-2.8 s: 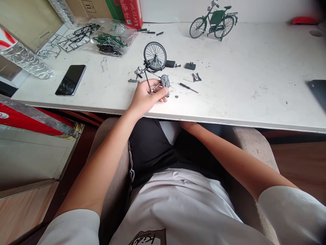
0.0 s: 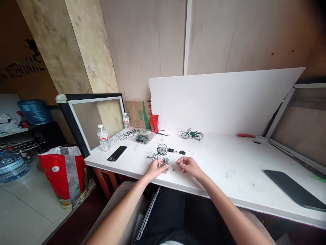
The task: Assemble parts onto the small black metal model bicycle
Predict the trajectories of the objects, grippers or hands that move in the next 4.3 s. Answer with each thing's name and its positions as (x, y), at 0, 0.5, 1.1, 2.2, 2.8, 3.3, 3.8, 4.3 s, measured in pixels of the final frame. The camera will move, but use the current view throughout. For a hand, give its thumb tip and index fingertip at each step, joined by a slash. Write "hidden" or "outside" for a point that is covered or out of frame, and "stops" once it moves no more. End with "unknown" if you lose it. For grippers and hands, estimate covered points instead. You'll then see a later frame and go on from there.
right hand: (177, 163)/(178, 165) (170, 167)/(170, 168) (169, 166)/(170, 168) stops

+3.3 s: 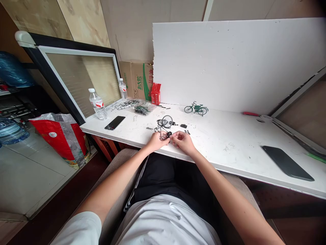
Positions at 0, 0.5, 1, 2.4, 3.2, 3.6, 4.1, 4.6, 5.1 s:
small black metal model bicycle: (164, 128) (164, 128) (165, 128) (164, 128) (165, 128) (166, 128) (164, 124) (168, 115) (169, 117)
left hand: (171, 139)/(169, 138) (172, 139)/(169, 138) (173, 140)/(170, 140) (172, 139)/(170, 138) (173, 139)/(170, 139) (173, 138)/(170, 137) (171, 133)/(168, 132) (168, 123)/(167, 123) (169, 124)/(168, 123)

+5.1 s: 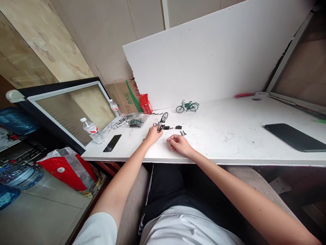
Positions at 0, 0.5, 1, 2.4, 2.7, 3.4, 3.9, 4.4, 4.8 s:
small black metal model bicycle: (161, 124) (157, 123) (155, 123) (156, 125) (156, 125) (156, 128) (158, 128) (162, 132) (160, 133)
left hand: (163, 130)/(162, 129) (165, 129)/(161, 128) (164, 130)/(160, 130) (165, 131)/(161, 130) (165, 131)/(161, 129) (166, 134)/(161, 132) (166, 135)/(162, 132) (171, 137)/(171, 137) (170, 137)/(171, 138)
right hand: (168, 139)/(169, 143) (172, 134)/(173, 138) (176, 135)/(176, 138) (177, 136)/(176, 140) (174, 135)/(176, 139) (173, 135)/(175, 138) (173, 134)/(173, 137) (169, 131)/(168, 132) (168, 132)/(168, 134)

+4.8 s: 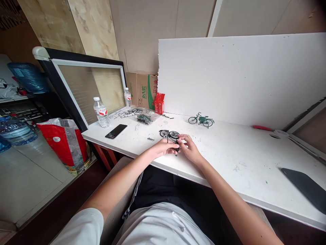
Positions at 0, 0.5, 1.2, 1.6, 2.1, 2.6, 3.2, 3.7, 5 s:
right hand: (179, 140)/(177, 142) (180, 140)/(178, 142) (183, 140)/(181, 142) (189, 137)/(185, 142) (183, 140)/(182, 142) (182, 142)/(180, 144) (181, 143)/(179, 145) (178, 144)/(177, 146) (179, 145)/(175, 144)

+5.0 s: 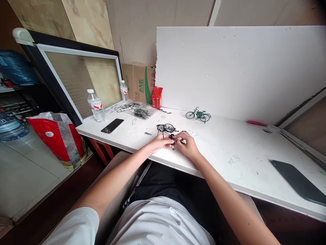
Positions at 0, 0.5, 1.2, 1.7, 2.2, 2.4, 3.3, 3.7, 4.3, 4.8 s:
right hand: (177, 139)/(173, 138) (178, 138)/(174, 136) (176, 136)/(176, 135) (177, 136)/(176, 137) (177, 135)/(176, 136) (180, 132)/(178, 135) (186, 132)/(183, 130) (185, 133)/(186, 132) (181, 135)/(182, 134) (180, 136)/(181, 134)

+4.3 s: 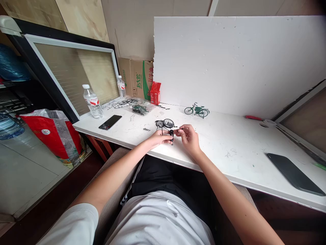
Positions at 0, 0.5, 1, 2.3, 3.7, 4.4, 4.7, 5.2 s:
right hand: (180, 130)/(181, 129) (179, 131)/(179, 129) (179, 131)/(179, 130) (179, 131)/(179, 129) (182, 135)/(177, 132) (178, 131)/(176, 131) (177, 132)/(176, 133) (176, 132)/(177, 134)

